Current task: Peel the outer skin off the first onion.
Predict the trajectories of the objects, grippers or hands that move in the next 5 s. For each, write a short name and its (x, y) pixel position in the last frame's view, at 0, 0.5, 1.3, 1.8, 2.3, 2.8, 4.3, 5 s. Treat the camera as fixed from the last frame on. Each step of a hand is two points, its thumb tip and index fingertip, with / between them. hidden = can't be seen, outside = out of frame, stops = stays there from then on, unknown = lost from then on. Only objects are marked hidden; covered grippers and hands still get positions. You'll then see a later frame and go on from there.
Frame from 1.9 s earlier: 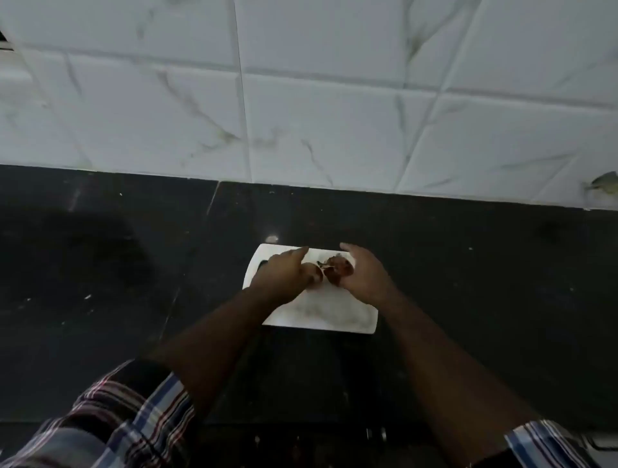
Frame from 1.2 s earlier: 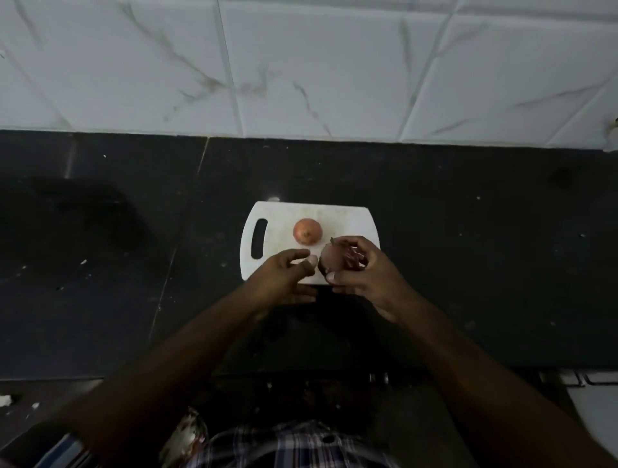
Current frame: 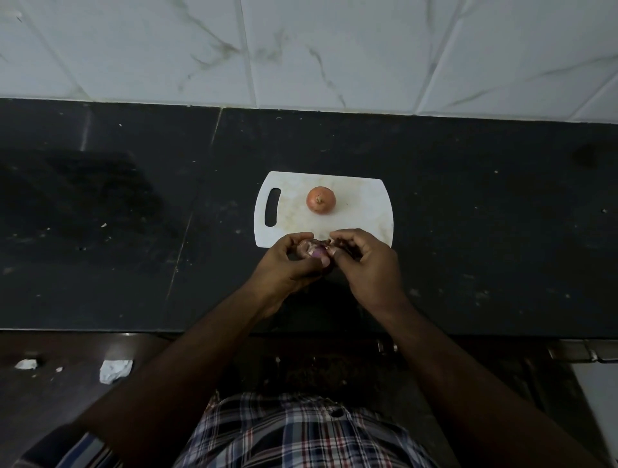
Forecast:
red onion: (313, 254) (311, 257) (313, 267) (318, 261) (312, 258) (311, 251) (311, 259) (311, 259)
left hand: (329, 263)/(316, 239) (320, 264)/(315, 240) (324, 280)/(318, 248) (329, 276)/(323, 243) (317, 267)/(315, 240) (317, 265)/(315, 234) (323, 274)/(315, 241) (321, 274)/(315, 241)
right hand: (336, 247)/(333, 233) (345, 277)/(341, 259) (331, 263)/(317, 251) (340, 251)/(333, 238) (345, 262)/(343, 261) (330, 249)/(328, 248) (332, 257)/(329, 243) (332, 255)/(333, 240)

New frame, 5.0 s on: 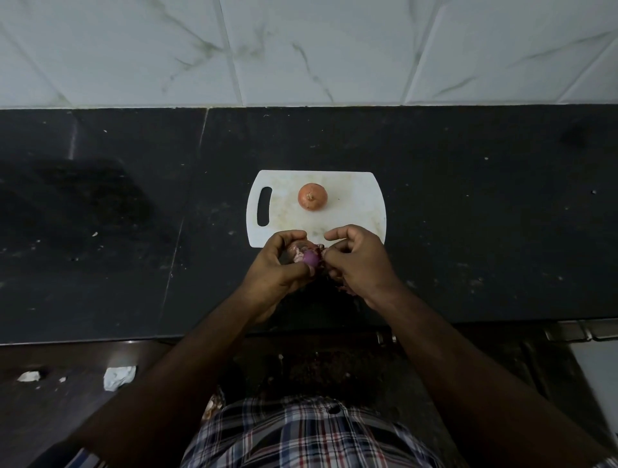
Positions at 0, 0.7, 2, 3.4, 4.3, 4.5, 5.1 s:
red onion: (305, 257) (313, 277) (296, 267) (302, 259) (307, 244) (308, 239) (310, 245)
left hand: (315, 271)/(308, 238) (309, 283)/(318, 259) (303, 252)/(315, 254) (283, 223)/(316, 250) (288, 223)/(315, 239) (291, 224)/(311, 227) (297, 232)/(318, 236)
right hand: (325, 251)/(326, 237) (334, 264)/(326, 249) (329, 257)/(327, 238) (305, 256)/(313, 246) (307, 244)/(315, 222) (304, 242)/(316, 226) (322, 240)/(326, 240)

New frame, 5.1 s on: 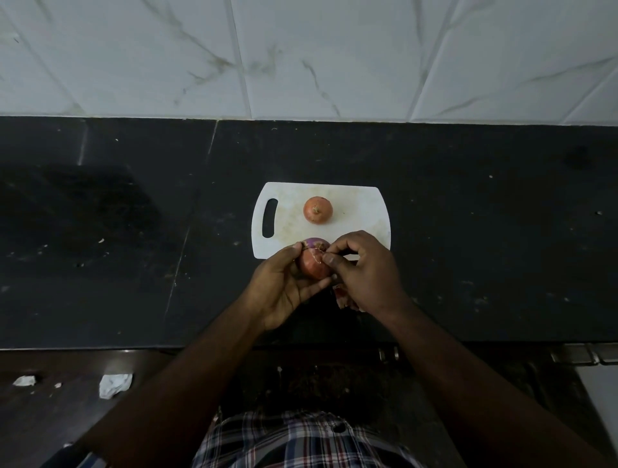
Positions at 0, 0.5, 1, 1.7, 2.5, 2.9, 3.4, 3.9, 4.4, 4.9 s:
left hand: (302, 246)/(322, 250) (299, 238)/(317, 244) (308, 245)/(323, 252) (310, 242)/(322, 249) (312, 238)/(320, 244) (311, 242)/(321, 248) (304, 236)/(313, 244) (296, 230)/(320, 246) (299, 242)/(314, 234) (307, 252)/(319, 243)
right hand: (327, 255)/(331, 255) (346, 255)/(345, 250) (313, 270)/(318, 237) (315, 273)/(326, 261) (312, 266)/(318, 243) (312, 270)/(322, 255) (329, 253)/(328, 248) (323, 259)/(328, 231) (317, 255)/(323, 230) (321, 270)/(326, 245)

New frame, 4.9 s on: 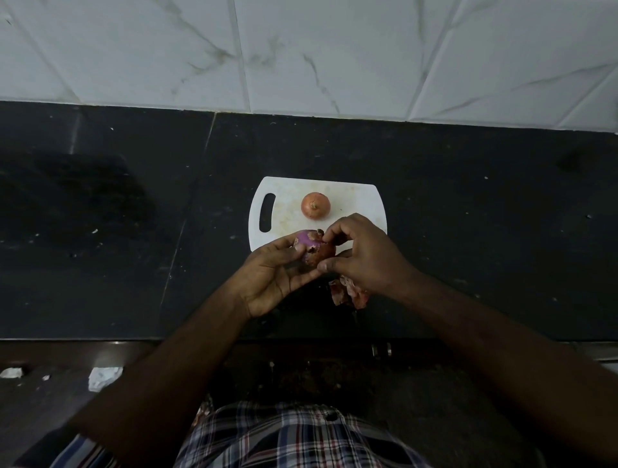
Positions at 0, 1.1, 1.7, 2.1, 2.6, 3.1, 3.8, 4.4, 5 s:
red onion: (314, 248) (309, 245) (304, 248) (305, 252) (304, 255) (303, 256) (299, 255) (303, 245) (307, 248)
left hand: (305, 247)/(317, 238) (313, 247)/(313, 235) (313, 238)/(303, 229) (310, 246)/(305, 235) (303, 247)/(306, 233) (301, 241)/(311, 236) (293, 244)/(316, 248) (291, 232)/(320, 244) (294, 238)/(319, 244)
right hand: (319, 266)/(324, 241) (326, 236)/(323, 233) (322, 243)/(318, 228) (328, 240)/(328, 225) (321, 246)/(319, 229) (339, 248)/(333, 230) (351, 260)/(343, 254) (325, 247)/(320, 241) (333, 259)/(322, 245)

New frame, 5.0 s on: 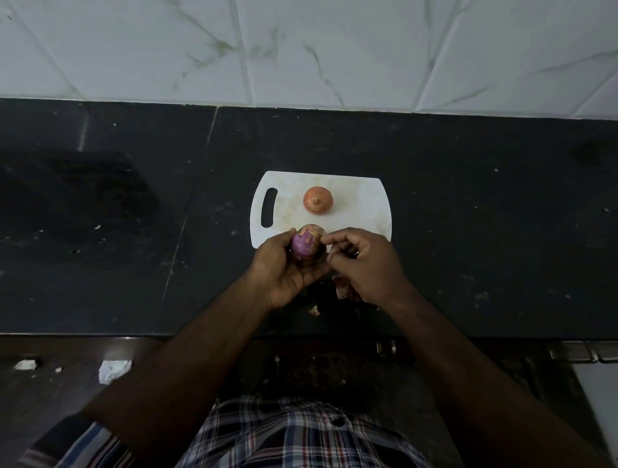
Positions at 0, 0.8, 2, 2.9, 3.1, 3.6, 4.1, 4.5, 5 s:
red onion: (308, 243) (292, 243) (311, 248) (311, 246) (313, 248) (313, 250) (310, 246) stops
left hand: (296, 233)/(321, 240) (285, 231)/(298, 241) (312, 229)/(320, 224) (317, 233)/(319, 225) (322, 235)/(323, 226) (322, 236)/(324, 227) (314, 230)/(314, 224) (319, 231)/(310, 222) (314, 231)/(309, 223)
right hand: (335, 254)/(323, 240) (326, 274)/(326, 265) (309, 246)/(314, 222) (319, 252)/(315, 226) (317, 253)/(321, 227) (328, 254)/(323, 236) (331, 240)/(332, 235) (327, 242)/(325, 248) (336, 240)/(331, 240)

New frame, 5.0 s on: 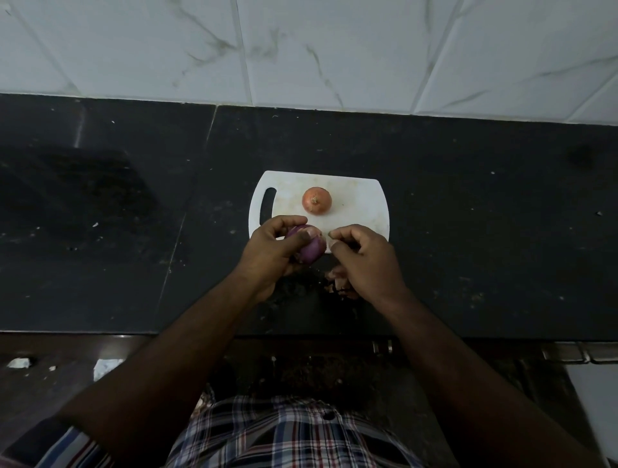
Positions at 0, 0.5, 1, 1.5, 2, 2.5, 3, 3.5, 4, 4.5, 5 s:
red onion: (306, 244) (307, 244) (309, 244) (309, 238) (310, 240) (311, 239) (315, 237) stops
left hand: (313, 231)/(308, 223) (309, 221)/(314, 229) (311, 213)/(321, 226) (307, 208)/(321, 223) (305, 205)/(319, 223) (306, 207)/(315, 223) (310, 205)/(320, 225) (312, 198)/(319, 215) (314, 203)/(319, 222) stops
right hand: (334, 240)/(329, 240) (325, 241)/(320, 230) (321, 234)/(319, 227) (301, 250)/(317, 217) (304, 248)/(317, 222) (304, 246)/(318, 225) (310, 245)/(326, 226) (312, 240)/(328, 218) (312, 242)/(327, 222) (310, 241)/(327, 223) (312, 246)/(327, 232)

